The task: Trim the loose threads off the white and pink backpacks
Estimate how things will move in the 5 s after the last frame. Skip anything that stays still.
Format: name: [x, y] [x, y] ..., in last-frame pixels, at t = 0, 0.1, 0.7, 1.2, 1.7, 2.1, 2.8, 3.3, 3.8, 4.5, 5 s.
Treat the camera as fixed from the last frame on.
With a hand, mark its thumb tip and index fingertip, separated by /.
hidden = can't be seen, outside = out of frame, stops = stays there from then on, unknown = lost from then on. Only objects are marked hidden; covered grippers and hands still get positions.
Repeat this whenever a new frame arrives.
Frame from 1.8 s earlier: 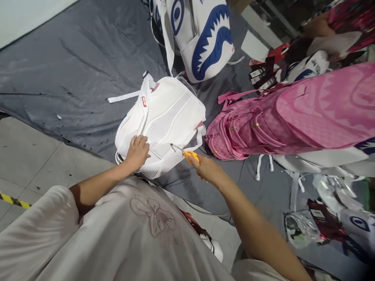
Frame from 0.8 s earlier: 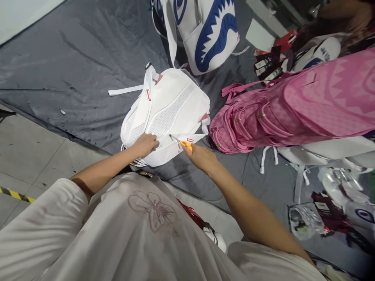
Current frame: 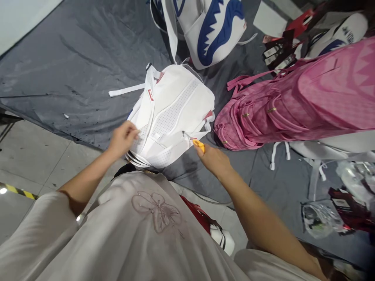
white backpack: [171, 116] [171, 116] [171, 116] [170, 114] [172, 114] [174, 112] [175, 112] [177, 113] [177, 113] [177, 113] [180, 114]
orange air blow gun: [199, 145] [195, 147] [192, 147] [197, 148] [197, 152] [196, 149] [195, 152] [195, 153] [194, 152] [192, 149] [187, 157]
left hand: [135, 130]/[134, 132] [108, 131]/[104, 128] [128, 133]/[125, 121] [182, 125]/[177, 121] [179, 128]/[177, 122] [176, 129]/[178, 123] [182, 124]/[178, 120] [174, 129]/[177, 132] [172, 128]/[179, 131] [174, 132]/[180, 126] [175, 107]/[177, 109]
right hand: [194, 145]/[200, 150] [191, 147]/[196, 152] [191, 146]/[198, 150] [194, 148]/[198, 153] [195, 152]/[197, 157] [193, 148]/[195, 154] [192, 152]/[193, 157] [192, 154]/[192, 159] [192, 153]/[192, 158] [190, 149]/[191, 154] unknown

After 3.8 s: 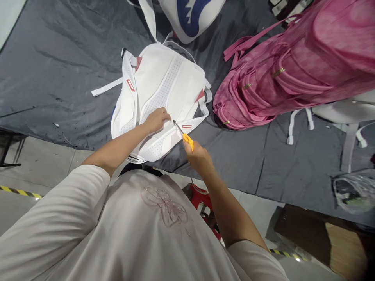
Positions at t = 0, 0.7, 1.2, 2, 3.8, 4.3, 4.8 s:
orange air blow gun: [188, 140] [185, 138] [180, 148] [170, 165] hidden hidden [255, 235]
green marker pen: hidden hidden hidden hidden hidden outside [333, 229]
left hand: [162, 119]/[170, 121] [164, 123]/[170, 115] [158, 95]/[163, 97] [172, 169]/[177, 152] unknown

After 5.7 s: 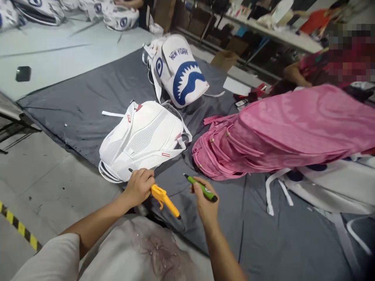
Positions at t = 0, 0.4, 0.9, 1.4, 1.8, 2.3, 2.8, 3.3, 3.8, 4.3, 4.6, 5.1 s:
orange air blow gun: [162, 198] [153, 174] [153, 177] stops
green marker pen: [201, 188] [175, 162] [162, 153] [158, 154] [161, 154] [161, 154] [162, 153] [162, 153] [162, 153] [155, 156] stops
left hand: [152, 183]/[150, 184] [146, 166]/[151, 156] [147, 167]/[152, 158] stops
right hand: [193, 182]/[192, 179] [172, 155]/[173, 158] [160, 152]/[160, 149] [157, 154]/[156, 150] [157, 154]/[157, 151] [156, 154]/[156, 150] [157, 153]/[157, 150] [158, 154]/[157, 149] [157, 155]/[156, 150] [153, 157]/[151, 151] stops

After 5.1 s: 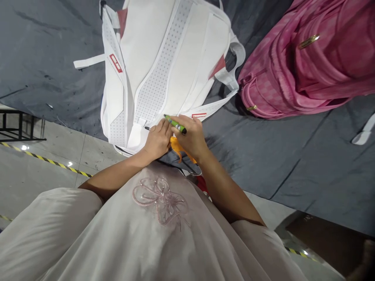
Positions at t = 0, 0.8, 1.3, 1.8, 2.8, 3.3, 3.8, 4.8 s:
orange air blow gun: [177, 146] [177, 146] [180, 148] [180, 148] [296, 205] [299, 199] [285, 206] [199, 138]
green marker pen: [175, 124] [175, 123] [176, 122] [174, 127] outside hidden hidden outside
left hand: [169, 139]/[172, 123] [168, 139]/[171, 123] [168, 139]/[172, 122] [169, 139]/[172, 126] [281, 185]/[322, 193] [294, 186]/[299, 184] [267, 179]/[268, 176] [164, 150]/[162, 129]
right hand: [175, 124]/[169, 116] [175, 123]/[169, 114] [177, 120]/[173, 111] [176, 125]/[171, 117] outside outside [308, 221]/[253, 208] [191, 145]/[191, 149]

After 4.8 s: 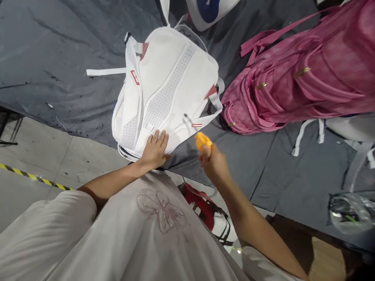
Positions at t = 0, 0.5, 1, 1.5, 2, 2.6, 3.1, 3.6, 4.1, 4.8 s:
white backpack: [165, 94] [165, 94] [168, 89] [169, 91] [173, 93] [163, 99] [162, 104] [160, 104] stops
orange air blow gun: [203, 142] [203, 140] [209, 137] [217, 133] [217, 142] [213, 133] [172, 109] [167, 79] [156, 126] [233, 115]
left hand: [169, 154]/[167, 135] [172, 153]/[166, 134] [144, 126]/[124, 108] [142, 127]/[125, 107] [139, 127]/[122, 106] [132, 126]/[123, 110] [110, 113]/[121, 117] [111, 115]/[121, 118] [111, 112]/[127, 120] [166, 151]/[166, 132]

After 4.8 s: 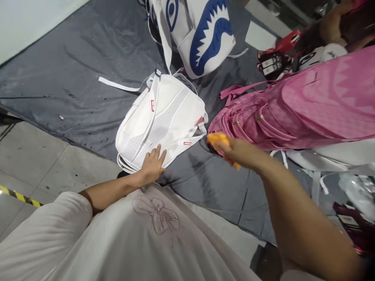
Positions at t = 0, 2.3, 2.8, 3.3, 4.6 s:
orange air blow gun: [219, 142] [194, 179] [182, 173] [171, 168] [160, 195]
left hand: [165, 167]/[165, 150] [124, 131]/[127, 132] [132, 129]/[143, 134] [131, 122]/[146, 132] [153, 166]/[169, 163]
right hand: [211, 144]/[211, 147] [195, 183]/[195, 182] unknown

